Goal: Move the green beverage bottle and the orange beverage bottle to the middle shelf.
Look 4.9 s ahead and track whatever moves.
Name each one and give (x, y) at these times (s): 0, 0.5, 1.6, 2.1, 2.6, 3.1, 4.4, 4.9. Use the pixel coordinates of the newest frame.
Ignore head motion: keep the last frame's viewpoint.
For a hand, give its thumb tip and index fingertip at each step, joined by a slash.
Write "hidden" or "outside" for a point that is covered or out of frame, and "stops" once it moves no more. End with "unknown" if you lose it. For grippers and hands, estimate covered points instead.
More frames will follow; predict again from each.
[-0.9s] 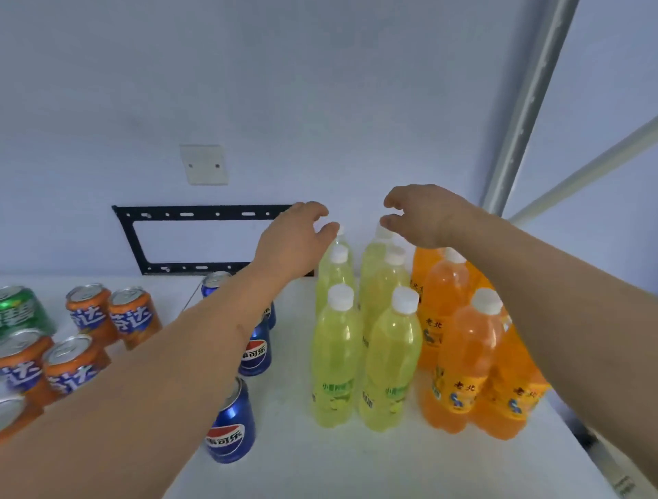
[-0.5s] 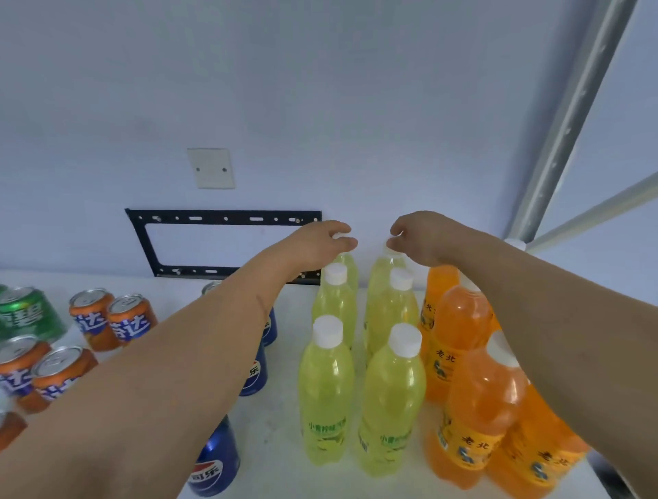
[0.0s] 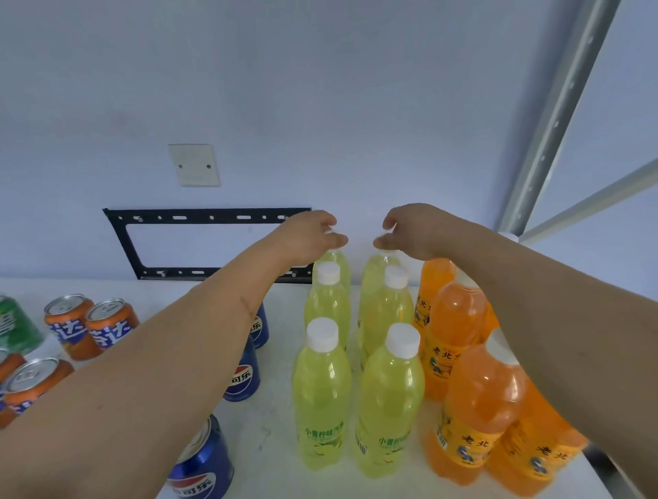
green soda bottle with white cap: (321, 396) (321, 396) (324, 407) (318, 419) (329, 430) stops
green soda bottle with white cap: (390, 402) (390, 402) (390, 393) (392, 410) (391, 429) stops
orange soda bottle with yellow label: (538, 437) (538, 437) (538, 437) (538, 437) (538, 437) (538, 437) (538, 437) (558, 419)
left hand: (347, 234)/(337, 220) (353, 271)/(338, 270) (338, 376)/(325, 332) (339, 382)/(323, 335) (423, 288)/(403, 274) (473, 229)/(449, 214) (488, 278)/(461, 266) (579, 359)/(512, 329)
right hand: (374, 238)/(386, 226) (377, 286)/(387, 270) (352, 454)/(395, 414) (357, 477)/(404, 421) (443, 343)/(452, 312) (507, 231)/(513, 219) (511, 278)/(512, 262) (589, 359)/(572, 340)

